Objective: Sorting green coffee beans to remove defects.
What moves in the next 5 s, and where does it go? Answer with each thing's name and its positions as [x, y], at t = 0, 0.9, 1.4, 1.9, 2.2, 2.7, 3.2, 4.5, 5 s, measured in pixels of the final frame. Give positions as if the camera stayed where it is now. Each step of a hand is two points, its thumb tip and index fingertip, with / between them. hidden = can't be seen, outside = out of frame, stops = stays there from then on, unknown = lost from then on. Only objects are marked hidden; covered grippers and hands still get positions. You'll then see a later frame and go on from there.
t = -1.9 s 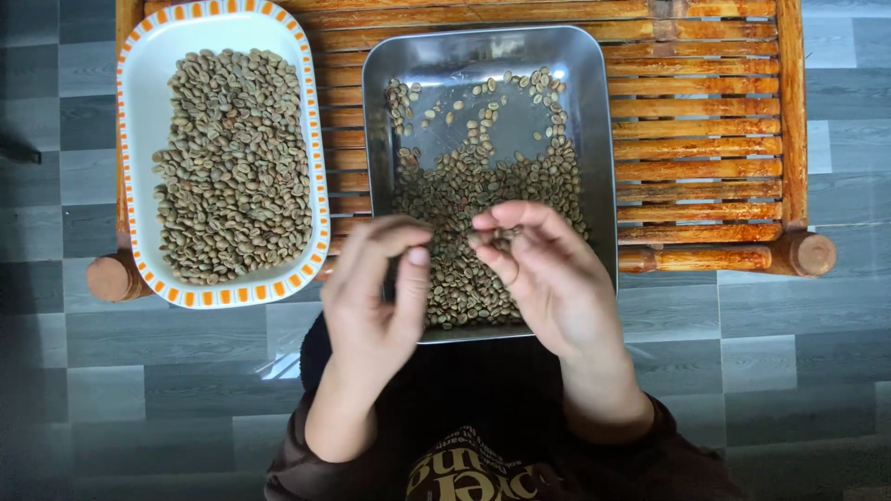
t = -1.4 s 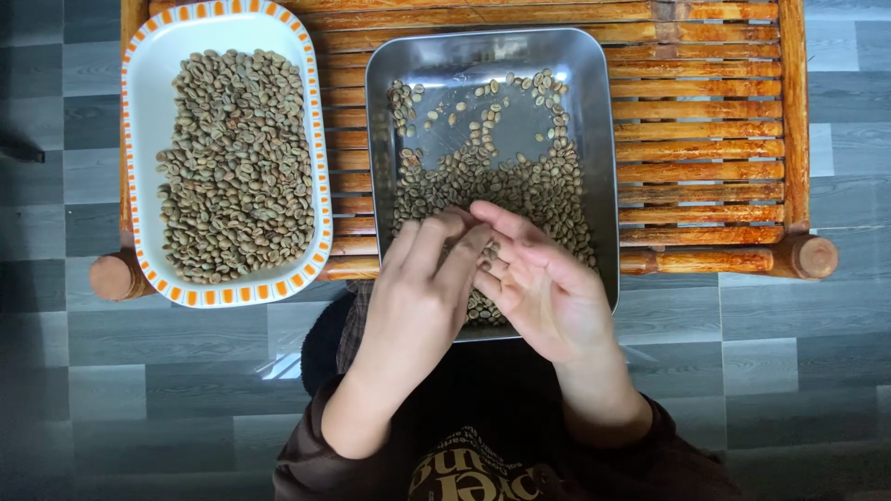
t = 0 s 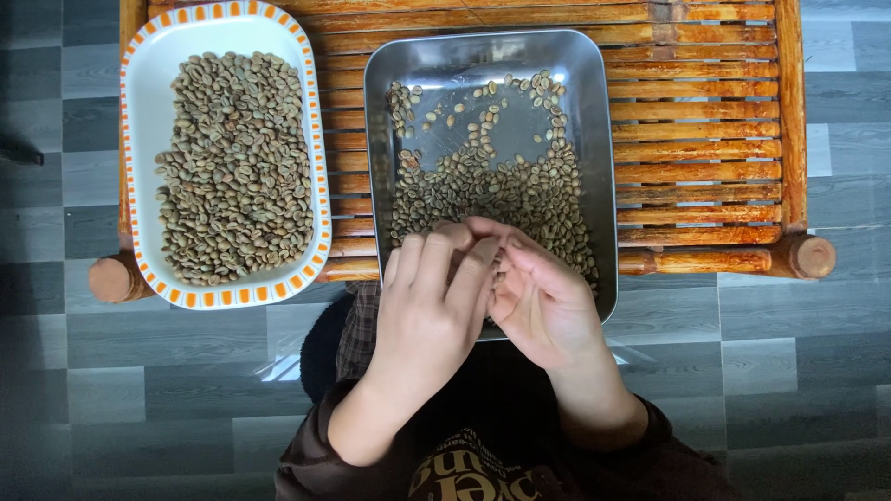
small handful of green coffee beans: [497, 264] [493, 262] [490, 261] [495, 265] [497, 267] [500, 269] hidden [525, 284] [516, 291]
left hand: [491, 255]/[496, 247] [480, 301]/[495, 262] [336, 221]/[296, 195] [488, 293]/[497, 258] [476, 280]/[480, 243] [478, 260]/[486, 253] [321, 235]/[292, 227] [483, 295]/[481, 268] [493, 305]/[503, 277]
right hand: [514, 247]/[475, 219] [509, 249]/[451, 231] [532, 240]/[467, 217] [516, 247]/[452, 229] [514, 257]/[457, 227] [511, 258]/[458, 225] [510, 257]/[479, 221] [547, 219]/[468, 208] [535, 226]/[456, 220]

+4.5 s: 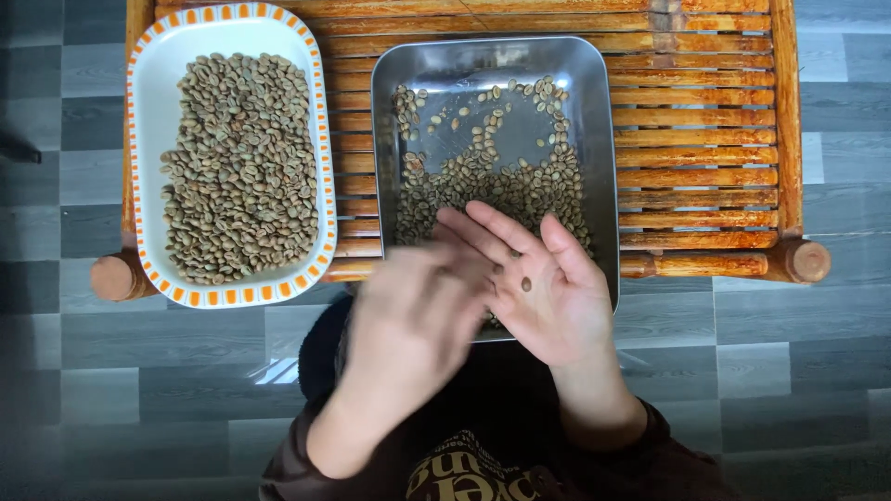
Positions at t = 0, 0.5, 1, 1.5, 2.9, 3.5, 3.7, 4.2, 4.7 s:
left hand: [485, 294]/[483, 267] [493, 305]/[503, 277] [503, 308]/[512, 268] [477, 300]/[479, 296] [481, 305]/[491, 281] [470, 297]/[472, 276] [475, 293]/[478, 271] [289, 240]/[264, 206] [379, 287]/[370, 256]
right hand: [547, 220]/[469, 209] [536, 227]/[458, 220] [539, 226]/[461, 221] [519, 254]/[460, 223] [524, 247]/[462, 223] [527, 251]/[466, 222] [533, 251]/[470, 216] [521, 267]/[504, 219] [452, 286]/[451, 279]

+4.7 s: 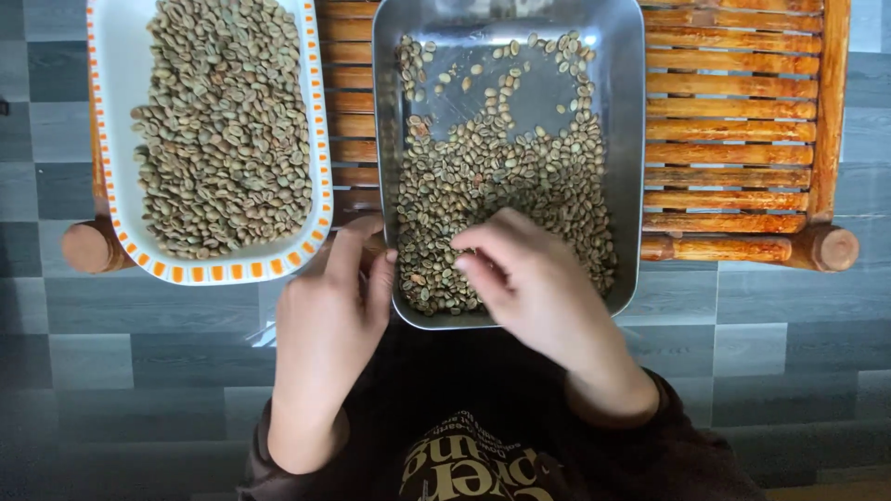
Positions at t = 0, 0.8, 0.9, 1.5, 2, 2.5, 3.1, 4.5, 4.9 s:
small handful of green coffee beans: hidden [509, 224] [504, 229] [491, 248] [490, 253] [501, 237] hidden hidden hidden
left hand: [383, 259]/[374, 225] [381, 237]/[367, 206] [425, 246]/[420, 221] [477, 263]/[489, 218] [472, 264]/[488, 212] [396, 246]/[417, 197] [490, 267]/[508, 226] [489, 244]/[505, 241] [493, 269]/[500, 256]
right hand: [461, 260]/[461, 253] [533, 229]/[501, 191] [551, 226]/[500, 189] [533, 258]/[485, 201] [523, 256]/[486, 199] [536, 250]/[496, 190] [523, 253]/[479, 202] [511, 230]/[500, 209] [543, 224]/[536, 222]

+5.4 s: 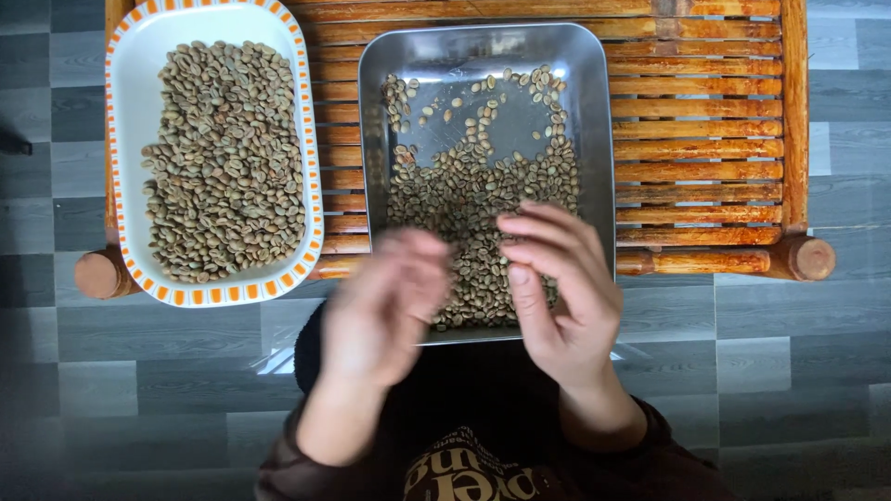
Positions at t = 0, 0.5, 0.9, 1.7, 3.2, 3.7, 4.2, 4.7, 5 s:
small handful of green coffee beans: hidden hidden hidden hidden hidden hidden hidden [490, 241] [486, 259]
left hand: [397, 252]/[425, 249] [260, 226]/[246, 215] [349, 236]/[342, 227] [474, 274]/[489, 240] [488, 293]/[498, 263] [204, 244]/[152, 222] [310, 233]/[304, 229] [448, 255]/[447, 231] [462, 265]/[479, 223]
right hand: [517, 259]/[499, 250] [472, 256]/[473, 218] [460, 264]/[434, 255] [531, 275]/[491, 208] [488, 279]/[505, 196] [446, 318]/[428, 301] [463, 257]/[449, 244] [543, 233]/[487, 202] [542, 234]/[480, 209]

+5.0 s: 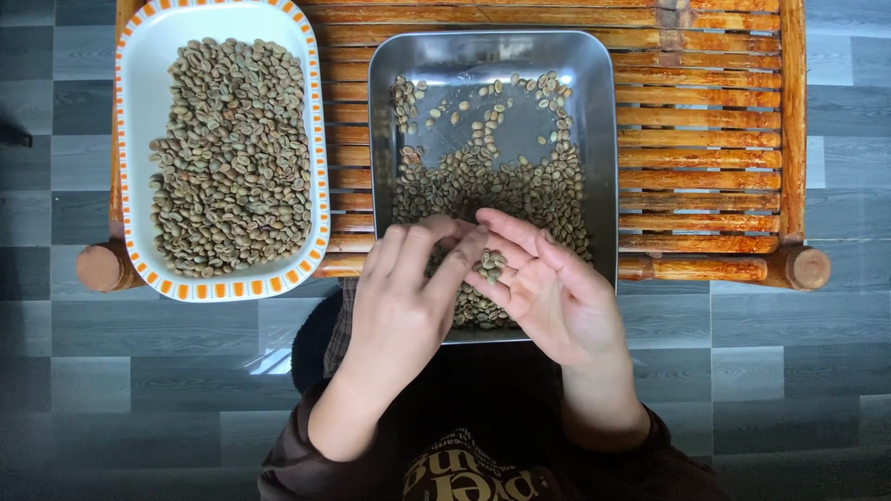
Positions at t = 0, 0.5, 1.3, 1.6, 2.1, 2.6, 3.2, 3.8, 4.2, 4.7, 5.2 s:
small handful of green coffee beans: [489, 264] [482, 269] [487, 277] [487, 274] [483, 264] [481, 270] [487, 262] hidden hidden hidden [506, 246]
left hand: [466, 270]/[484, 229] [458, 267]/[471, 236] [464, 289]/[477, 252] [466, 283]/[473, 249] [379, 238]/[355, 221] [453, 283]/[468, 249] [380, 259]/[373, 245] [493, 266]/[481, 238] [495, 269]/[487, 230] [501, 261]/[487, 239] [375, 245]/[378, 238]
right hand: [544, 241]/[483, 215] [534, 252]/[478, 221] [534, 252]/[476, 222] [536, 253]/[480, 220] [540, 241]/[478, 215] [532, 258]/[477, 216] [532, 252]/[484, 206] [533, 258]/[489, 211] [529, 271]/[494, 216] [539, 275]/[495, 216] [525, 269]/[519, 197]

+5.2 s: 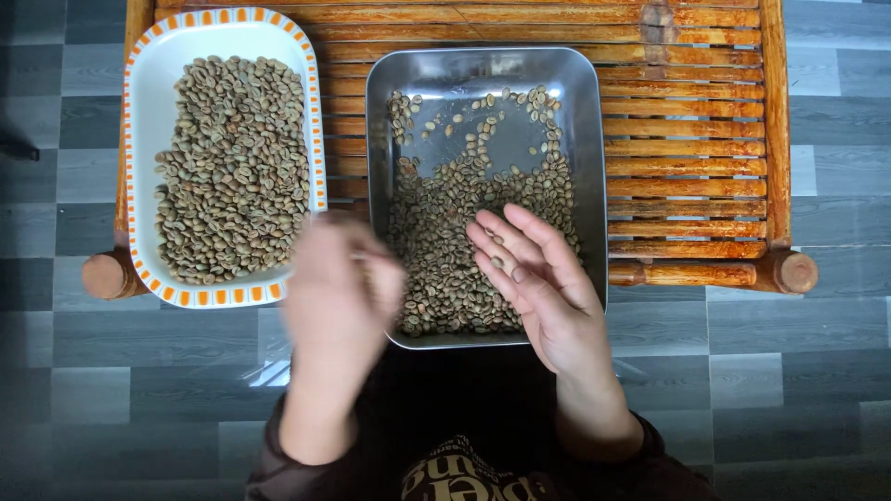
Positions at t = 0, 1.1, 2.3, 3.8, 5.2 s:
left hand: [370, 252]/[373, 245] [473, 267]/[476, 245] [270, 245]/[263, 228] [469, 259]/[484, 252] [482, 275]/[488, 250]
right hand: [514, 272]/[508, 204] [531, 255]/[511, 221] [517, 242]/[507, 200] [534, 268]/[488, 228] [531, 267]/[479, 225]

